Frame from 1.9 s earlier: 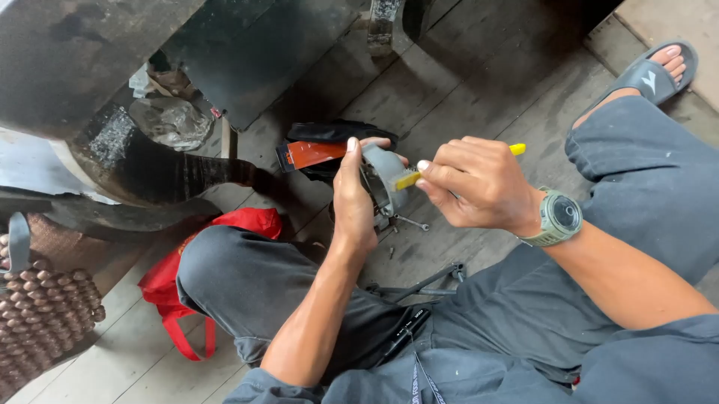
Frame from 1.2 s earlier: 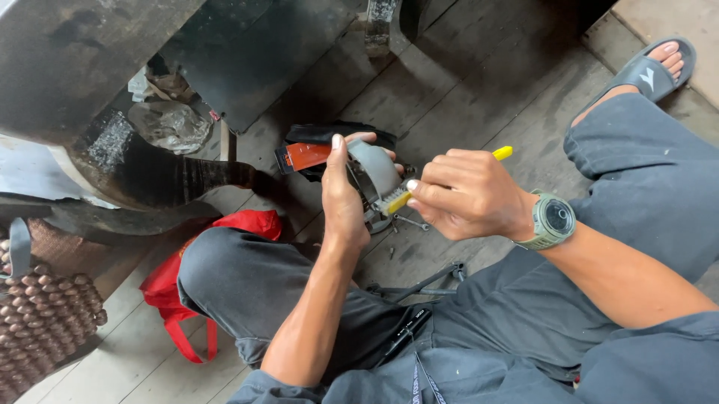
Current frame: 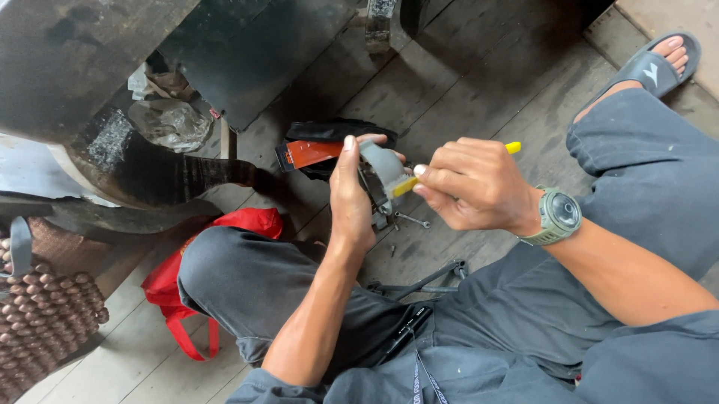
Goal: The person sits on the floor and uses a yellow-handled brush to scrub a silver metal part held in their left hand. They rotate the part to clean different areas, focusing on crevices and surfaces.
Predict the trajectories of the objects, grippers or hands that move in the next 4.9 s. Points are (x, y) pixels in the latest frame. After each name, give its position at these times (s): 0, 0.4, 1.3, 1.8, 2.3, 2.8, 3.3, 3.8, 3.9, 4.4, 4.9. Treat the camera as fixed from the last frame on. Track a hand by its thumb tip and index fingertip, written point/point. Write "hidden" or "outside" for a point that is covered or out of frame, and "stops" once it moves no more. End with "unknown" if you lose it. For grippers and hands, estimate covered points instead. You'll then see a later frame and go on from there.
yellow-handled brush: (409, 184) (406, 184) (403, 192) (402, 188) (402, 188) (407, 190) (407, 179) (417, 166) (409, 184) (404, 197) (406, 197)
left hand: (344, 141)/(382, 137) (340, 137)/(378, 136) (337, 133)/(375, 131) (339, 135)/(376, 131) (346, 138)/(373, 134) (344, 144)/(379, 136) (344, 141)/(392, 146) (367, 141)/(395, 136) (362, 143)/(389, 134) (357, 137)/(389, 130) (355, 135)/(392, 128)
right hand: (420, 179)/(417, 180) (419, 181)/(416, 179) (415, 186)/(411, 183) (414, 181)/(413, 180) (417, 183)/(416, 182) (421, 183)/(423, 187) (418, 177)/(416, 174) (425, 167)/(427, 169) (420, 180)/(422, 180) (414, 193)/(414, 191) (417, 191)/(420, 196)

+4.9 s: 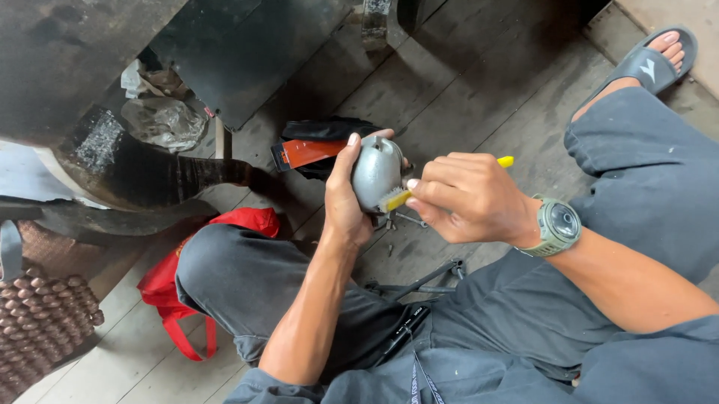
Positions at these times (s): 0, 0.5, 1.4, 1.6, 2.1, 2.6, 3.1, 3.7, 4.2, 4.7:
yellow-handled brush: (402, 198) (405, 194) (403, 190) (414, 162) (415, 164) (411, 171) (412, 170) (405, 196) (409, 190) (407, 187)
right hand: (412, 191)/(416, 196) (414, 190)/(417, 190) (413, 186)/(418, 186) (423, 160)/(428, 164) (424, 163)/(428, 166) (421, 172)/(426, 173) (422, 169)/(428, 173) (414, 190)/(419, 191) stops

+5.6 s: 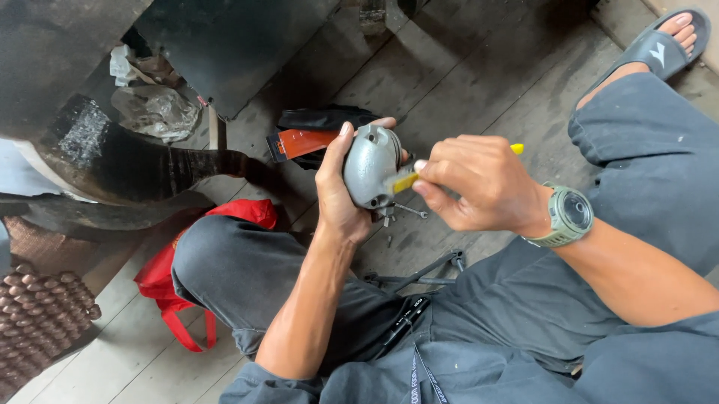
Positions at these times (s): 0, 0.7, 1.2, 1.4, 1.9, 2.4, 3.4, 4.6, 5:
yellow-handled brush: (409, 180) (415, 164) (413, 165) (411, 171) (413, 169) (413, 171) (420, 163) (417, 153) (414, 154)
left hand: (344, 124)/(391, 115) (348, 127)/(393, 119) (347, 126)/(393, 118) (343, 127)/(391, 117) (342, 127)/(390, 118) (344, 126)/(391, 117) (347, 127)/(392, 117) (346, 138)/(376, 115) (344, 140)/(373, 115)
right hand: (418, 177)/(423, 178) (423, 163)/(428, 164) (422, 164)/(426, 166) (420, 170)/(425, 171) (423, 166)/(426, 166) (422, 167)/(427, 168) (428, 159)/(435, 161) (424, 150)/(428, 148) (420, 151)/(427, 149)

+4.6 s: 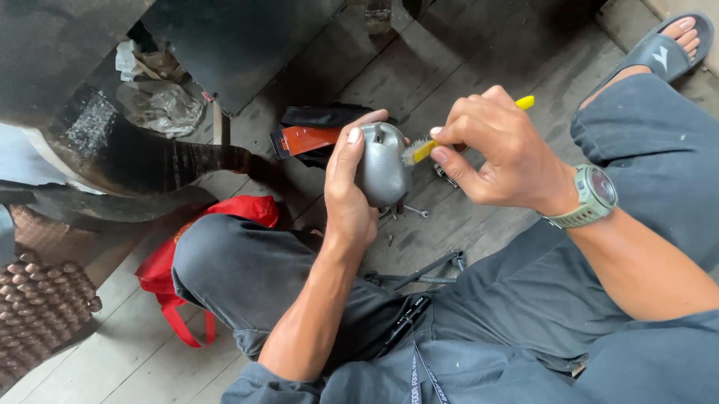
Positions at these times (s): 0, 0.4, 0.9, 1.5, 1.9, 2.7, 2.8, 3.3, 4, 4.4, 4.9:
yellow-handled brush: (427, 149) (425, 150) (425, 156) (422, 168) (422, 170) (422, 171) (430, 149) (429, 147) (425, 155) (419, 169) (424, 156)
right hand: (434, 146)/(438, 145) (431, 147)/(437, 146) (431, 152)/(438, 151) (428, 164)/(432, 162) (429, 167)/(432, 164) (430, 166)/(434, 164) (440, 145)/(443, 145) (438, 143)/(442, 143) (433, 152)/(437, 153) (426, 165)/(431, 165) (432, 152)/(436, 152)

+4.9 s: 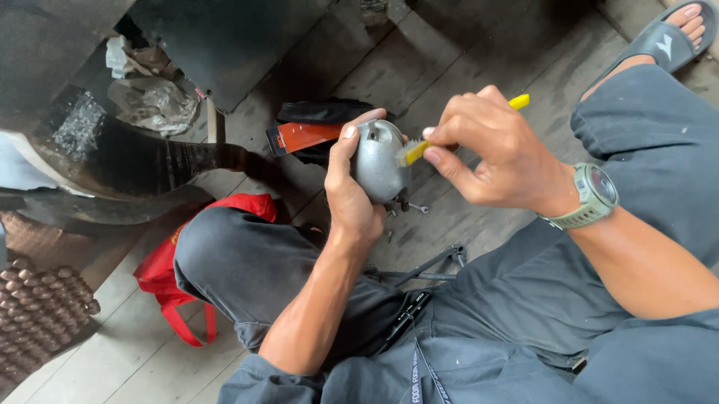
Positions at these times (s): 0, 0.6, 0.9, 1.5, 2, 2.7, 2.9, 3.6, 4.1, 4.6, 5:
yellow-handled brush: (418, 150) (416, 159) (420, 152) (414, 174) (415, 171) (417, 163) (415, 171) (415, 170) (411, 179) stops
right hand: (426, 145)/(430, 146) (426, 154)/(428, 153) (432, 153)/(433, 143) (427, 172)/(427, 165) (428, 169)/(427, 159) (430, 163)/(428, 153) (428, 169)/(427, 159) (429, 166)/(427, 158) (424, 178)/(423, 167) stops

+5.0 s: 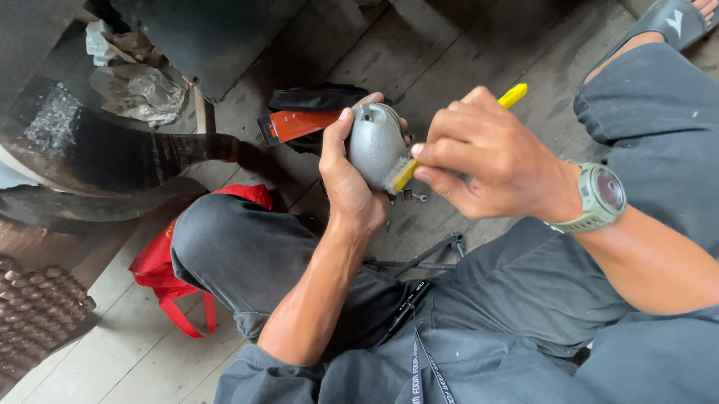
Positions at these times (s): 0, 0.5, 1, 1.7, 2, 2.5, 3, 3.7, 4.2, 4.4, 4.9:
yellow-handled brush: (407, 173) (409, 169) (408, 171) (415, 145) (410, 161) (414, 152) (414, 147) (409, 166) (412, 160) (416, 149) (414, 157)
right hand: (420, 170)/(417, 158) (422, 167)/(421, 156) (421, 168)/(421, 157) (429, 146)/(429, 136) (424, 160)/(425, 149) (428, 150)/(429, 141) (429, 145)/(429, 133) (421, 165)/(421, 153) (425, 157)/(427, 146) (433, 146)/(434, 136) (430, 155)/(429, 143)

